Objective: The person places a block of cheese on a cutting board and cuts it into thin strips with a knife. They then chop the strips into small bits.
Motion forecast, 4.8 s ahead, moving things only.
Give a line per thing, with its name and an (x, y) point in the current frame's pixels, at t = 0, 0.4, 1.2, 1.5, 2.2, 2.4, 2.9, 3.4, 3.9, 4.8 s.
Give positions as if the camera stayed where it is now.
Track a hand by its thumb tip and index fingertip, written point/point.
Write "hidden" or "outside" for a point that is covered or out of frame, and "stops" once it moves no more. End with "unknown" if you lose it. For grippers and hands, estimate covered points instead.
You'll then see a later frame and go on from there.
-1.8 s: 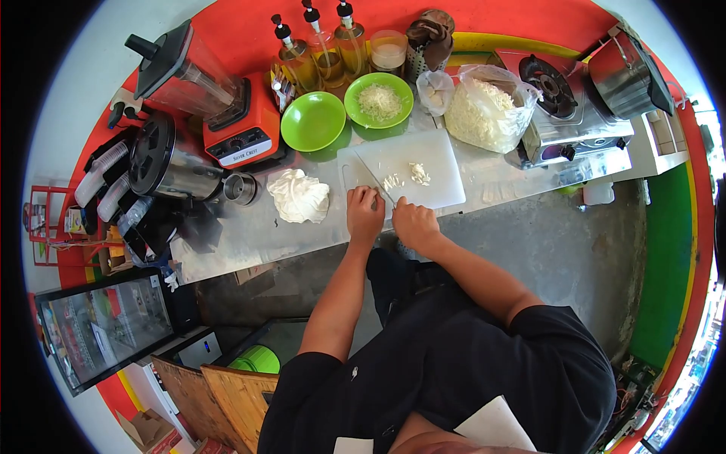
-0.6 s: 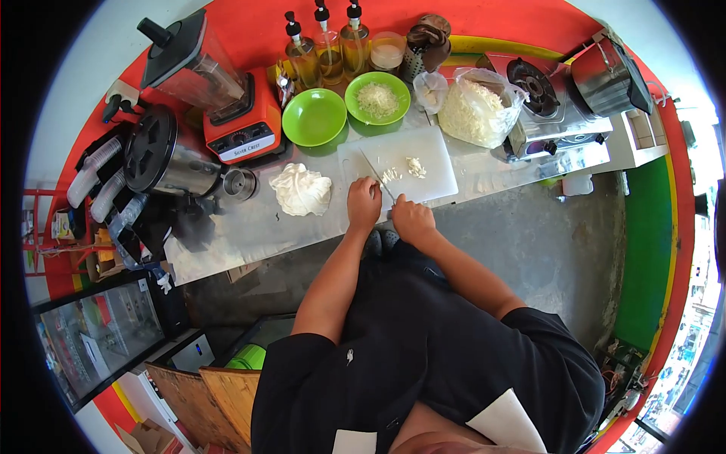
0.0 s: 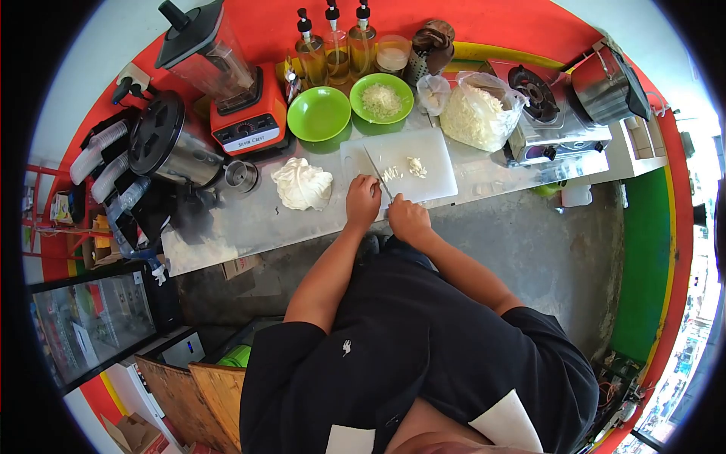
kitchen knife: (381, 180) (380, 179) (379, 178) (380, 182) (399, 178) (390, 179) (382, 181) stops
right hand: (389, 208)/(400, 207) (388, 207)/(400, 205) (389, 204)/(400, 202) (393, 205)/(400, 206) (407, 206)/(418, 205) (399, 205)/(409, 204) (395, 205)/(402, 203) stops

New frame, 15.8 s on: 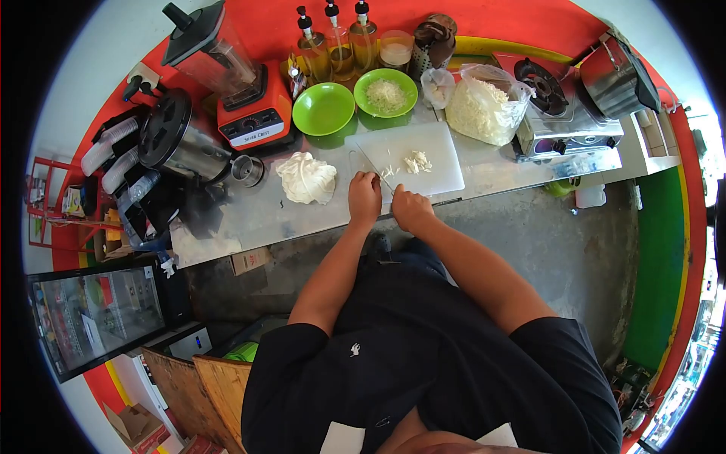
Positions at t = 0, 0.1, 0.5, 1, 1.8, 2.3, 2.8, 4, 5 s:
kitchen knife: (382, 178) (382, 180) (381, 180) (381, 182) (378, 173) (378, 178) (377, 177) (375, 177) (421, 174)
left hand: (376, 180)/(376, 178) (377, 180)/(376, 178) (377, 181)/(376, 181) (375, 182)/(375, 182) (373, 180)/(374, 178) (376, 182)/(375, 180) (373, 181)/(374, 180) (367, 199)/(363, 184) (375, 216)/(365, 189)
right hand: (397, 202)/(402, 197) (399, 207)/(404, 202) (399, 207)/(401, 202) (398, 209)/(399, 205) (394, 203)/(398, 199) (395, 210)/(399, 205) (394, 210)/(398, 204) (393, 198)/(401, 194) (430, 197)/(435, 196)

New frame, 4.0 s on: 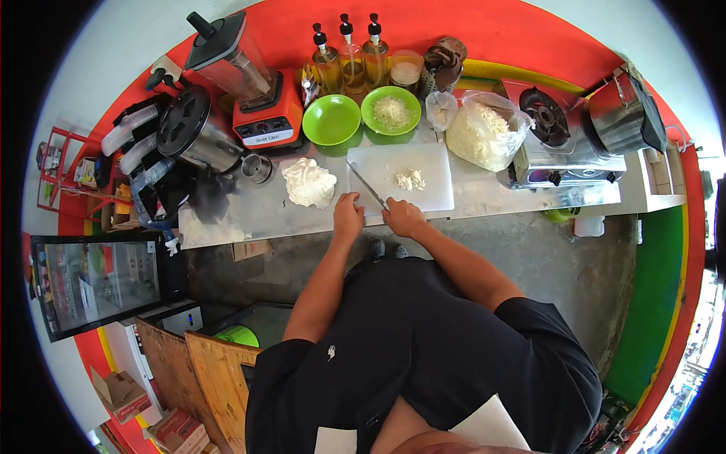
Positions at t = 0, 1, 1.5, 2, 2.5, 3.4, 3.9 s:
kitchen knife: (371, 190) (413, 191) (388, 214) (422, 191) (422, 200) (439, 213) (367, 181)
left hand: (362, 208)/(359, 195) (367, 226)/(361, 200) (370, 215)/(362, 202) (366, 207)/(365, 190) (405, 214)/(430, 198) (401, 183)/(407, 168) (320, 179)/(293, 161)
right hand: (384, 211)/(393, 208) (419, 214)/(425, 213) (402, 231)/(406, 225) (431, 218)/(439, 215) (433, 228)/(442, 224) (442, 240)/(449, 241) (387, 199)/(394, 198)

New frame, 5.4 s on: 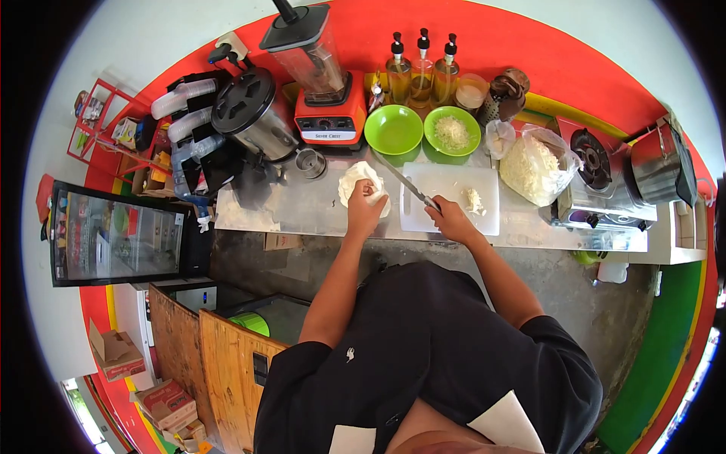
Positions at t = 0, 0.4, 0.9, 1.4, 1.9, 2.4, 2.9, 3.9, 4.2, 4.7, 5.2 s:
kitchen knife: (415, 191) (455, 194) (455, 211) (454, 216) (459, 219) (455, 223) (452, 231) (451, 196) (450, 209) (451, 227) (447, 206)
soft white slab of cheese: (363, 190) (435, 197) (439, 203) stops
left hand: (386, 198)/(371, 185) (439, 194)/(437, 182) (436, 196)/(432, 188) (439, 207)/(438, 195) (441, 204)/(439, 190) (443, 204)/(439, 189) (443, 207)/(439, 188) (440, 204)/(439, 186) (438, 203)/(438, 185) (438, 204)/(436, 187) (438, 205)/(437, 192)
right hand: (427, 209)/(433, 210) (459, 217)/(463, 219) (461, 234)/(470, 235) (458, 238)/(467, 238) (462, 242)/(470, 242) (459, 247)/(463, 243) (464, 246)/(468, 243) (456, 221)/(460, 214) (457, 233)/(460, 228) (460, 248)/(463, 243) (454, 232)/(457, 228)

